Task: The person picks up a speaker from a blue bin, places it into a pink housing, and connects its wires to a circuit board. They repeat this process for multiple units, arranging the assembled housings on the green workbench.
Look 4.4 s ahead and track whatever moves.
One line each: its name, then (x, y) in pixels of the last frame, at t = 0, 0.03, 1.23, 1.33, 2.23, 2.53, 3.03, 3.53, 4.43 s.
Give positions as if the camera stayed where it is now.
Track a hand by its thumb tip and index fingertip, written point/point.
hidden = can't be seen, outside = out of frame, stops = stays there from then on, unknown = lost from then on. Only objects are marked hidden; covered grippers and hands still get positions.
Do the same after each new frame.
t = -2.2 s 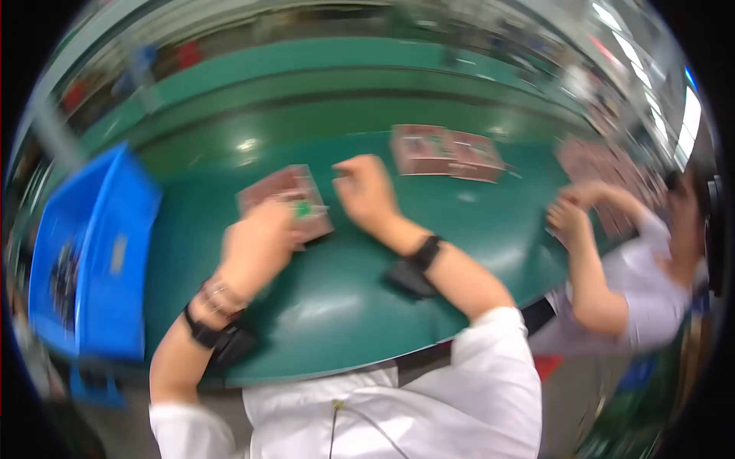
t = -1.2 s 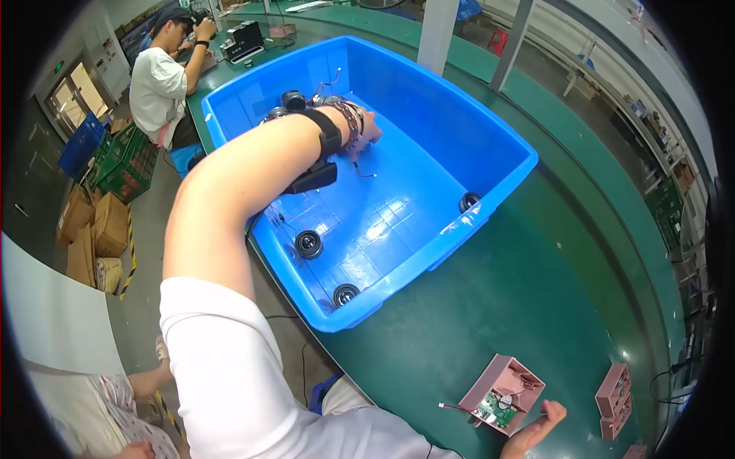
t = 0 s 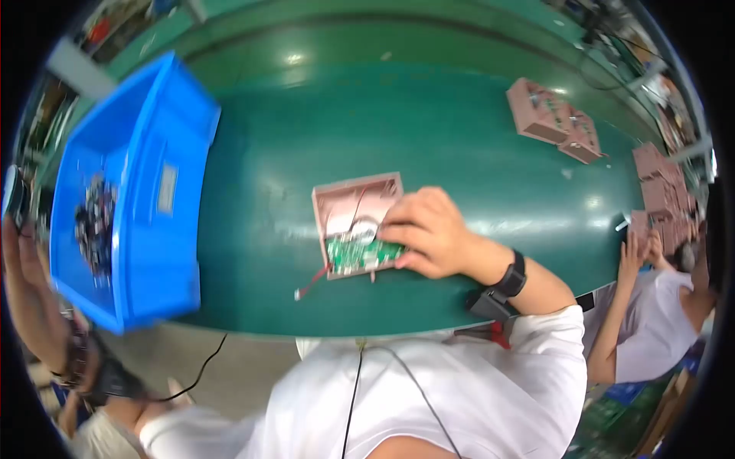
pink housing with circuit board: (361, 225) (362, 224) (403, 258) (407, 258) (411, 253) (411, 253) (413, 261) stops
round black speaker with wires: hidden (28, 234) (361, 246) (367, 252) (371, 252) (424, 234) (413, 236) (394, 243) (391, 244)
right hand: (391, 250)/(385, 227) (391, 261)/(383, 237) (401, 258)/(383, 239) (411, 259)/(396, 233) (391, 281)/(378, 243) (419, 269)/(420, 215) (418, 261)/(431, 218) (400, 267)/(412, 236) (394, 270)/(407, 234)

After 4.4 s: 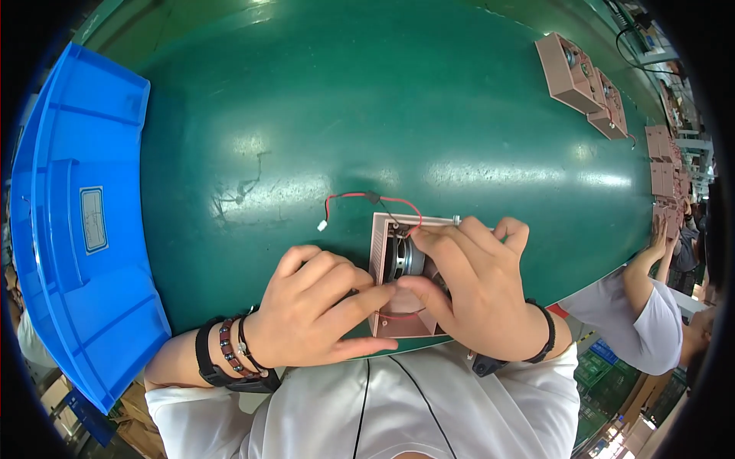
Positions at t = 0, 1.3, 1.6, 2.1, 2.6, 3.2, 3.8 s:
pink housing with circuit board: (423, 275) (427, 267) (425, 264) (415, 261) (424, 268) (430, 276) (430, 276)
round black speaker with wires: (403, 257) (402, 240) (400, 240) (393, 239) (395, 247) stops
left hand: (387, 346)/(381, 294) (386, 323)/(375, 248) (387, 326)/(379, 241) (382, 329)/(383, 246) (378, 296)/(373, 231) (440, 267)/(418, 249) (429, 219)/(415, 223)
right hand: (404, 284)/(423, 240) (412, 267)/(412, 231) (417, 262)/(416, 229) (411, 265)/(406, 229) (428, 257)/(422, 234) (454, 213)/(446, 192) (454, 204)/(452, 197)

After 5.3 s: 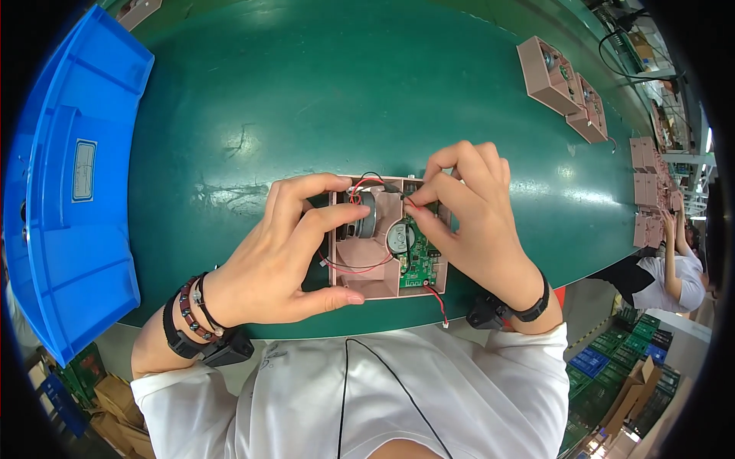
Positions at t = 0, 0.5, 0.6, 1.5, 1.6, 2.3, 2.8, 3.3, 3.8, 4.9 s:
pink housing with circuit board: (388, 238) (391, 234) (392, 236) (390, 239) (390, 239) (394, 233) (392, 227) (489, 61) (495, 50) (497, 44)
round black speaker with wires: (361, 215) (361, 215) (361, 215) (361, 215) (361, 215) (361, 215) (362, 209) (476, 40) (485, 29) hidden
pink housing with circuit board: (138, 11) (138, 11) (138, 11) (138, 11) (138, 11) (138, 11) (138, 11) (138, 11) outside (178, 186)
left hand: (356, 299)/(362, 207) (370, 256)/(362, 166) (359, 208)/(376, 165) (369, 197)/(376, 195) (371, 194)/(377, 193) (353, 156)/(345, 125) (341, 189)/(360, 188) outside outside (67, 220)/(55, 201)
right hand: (420, 208)/(424, 202) (416, 203)/(420, 189) (415, 203)/(423, 184) (407, 199)/(410, 193) (410, 197)/(412, 192) (398, 306)/(403, 295) (381, 288)/(385, 278) (473, 88)/(487, 81) (481, 72)/(497, 61) (271, 205)/(281, 179)

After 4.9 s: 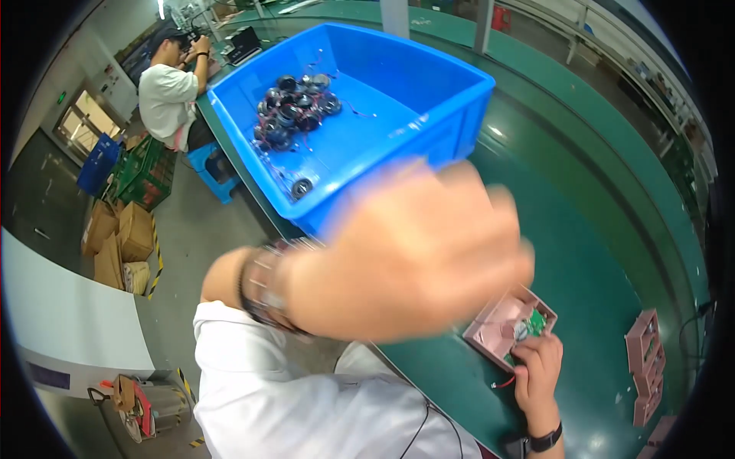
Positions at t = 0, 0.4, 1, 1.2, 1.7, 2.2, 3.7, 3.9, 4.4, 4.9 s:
pink housing with circuit board: (511, 327) (512, 326) (513, 330) (514, 326) (514, 326) (510, 328) (498, 351) stops
round black speaker with wires: hidden hidden (346, 4) (398, 13) (511, 346) (545, 315) (490, 333) (489, 335) (486, 337) (489, 332)
left hand: (480, 280)/(496, 261) (340, 118)/(350, 104) (360, 14)/outside (414, 29)/outside (511, 360)/(516, 337) (481, 327)/(483, 308) (444, 361)/(452, 355) (450, 366)/(457, 352) (453, 336)/(468, 339) (459, 318)/(469, 328)
right hand: (509, 367)/(517, 353) (514, 364)/(523, 350) (532, 349)/(529, 350) (563, 337)/(565, 332) (495, 371)/(532, 328) (529, 332)/(564, 306) (492, 355)/(509, 325) (489, 354)/(506, 331) (486, 359)/(503, 336) (489, 352)/(507, 335)

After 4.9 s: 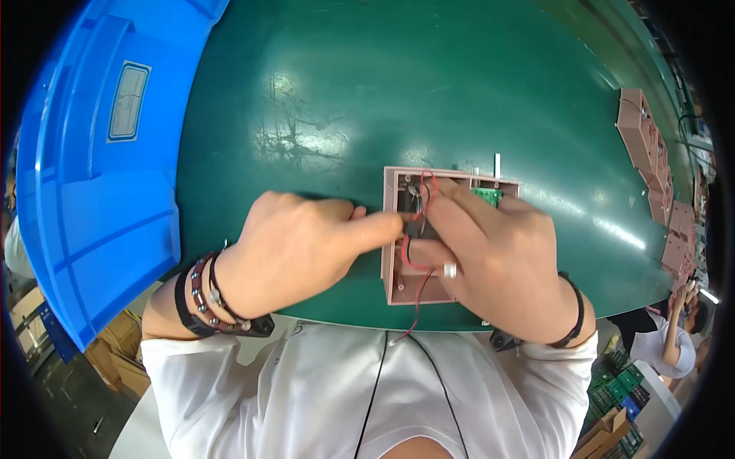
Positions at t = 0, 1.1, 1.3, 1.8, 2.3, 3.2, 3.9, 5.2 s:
pink housing with circuit board: (448, 238) (455, 259) (455, 259) (455, 259) (455, 259) (444, 238) (435, 239) (451, 243)
round black speaker with wires: (416, 213) hidden hidden hidden hidden (413, 215) (394, 214) hidden
pink housing with circuit board: hidden hidden hidden hidden hidden hidden outside (334, 40)
left hand: (356, 224)/(379, 230) (465, 229)/(482, 160) (475, 224)/(503, 156) (461, 215)/(468, 215) (478, 178)/(492, 164) outside outside (441, 184)/(465, 170)
right hand: (431, 248)/(443, 217) (461, 225)/(476, 211) (457, 222)/(473, 216) (490, 203)/(504, 204) (481, 198)/(490, 194) (478, 210)/(478, 206) (471, 212)/(478, 202) (476, 180)/(488, 180)

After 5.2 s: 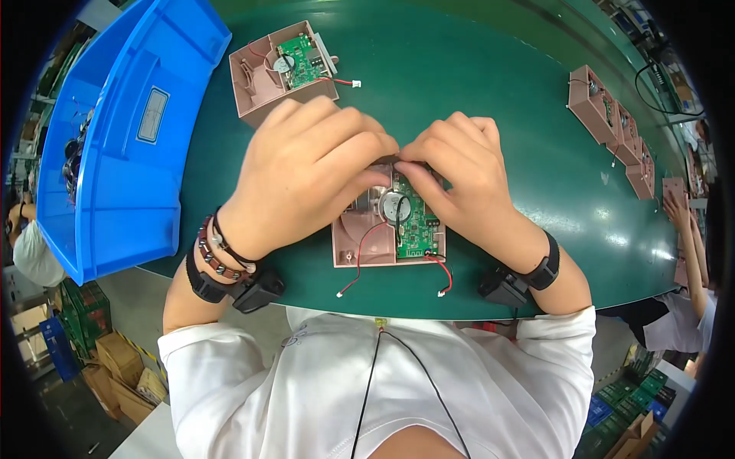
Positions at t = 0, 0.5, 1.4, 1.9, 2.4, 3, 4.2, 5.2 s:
pink housing with circuit board: (594, 104) (594, 104) (594, 104) (594, 104) (594, 104) (597, 109) (583, 82) (583, 82)
pink housing with circuit board: (389, 216) (389, 216) (389, 216) (385, 209) (536, 72) (544, 78) (545, 71) (545, 71)
round black speaker with wires: hidden hidden hidden (353, 184) (527, 54) (537, 65) hidden (555, 44)
pink housing with circuit board: (283, 72) (283, 72) (283, 72) (284, 63) (284, 73) (353, 134) (385, 147) (378, 122)
round black speaker with wires: hidden hidden hidden hidden hidden hidden (105, 135) (43, 248)
pink housing with speaker fitted: (624, 135) (624, 135) (624, 135) (624, 135) (624, 135) (626, 134) (617, 102) (617, 102)
pink housing with speaker fitted: (642, 172) (642, 172) (642, 172) (642, 172) (642, 172) (643, 168) hidden (665, 151)
left hand: (368, 165)/(377, 144) (371, 185)/(366, 177) (363, 184)/(361, 171) (293, 135)/(285, 116) (264, 122)/(257, 105) (317, 181)/(316, 172) (105, 135)/(108, 124) (122, 272)/(71, 233)
right hand: (406, 163)/(410, 157) (403, 184)/(407, 174) (403, 190)/(409, 179) (383, 269)/(382, 258) (521, 94)/(532, 83) (546, 103)/(557, 96) (452, 156)/(450, 149) (369, 217)/(364, 202)

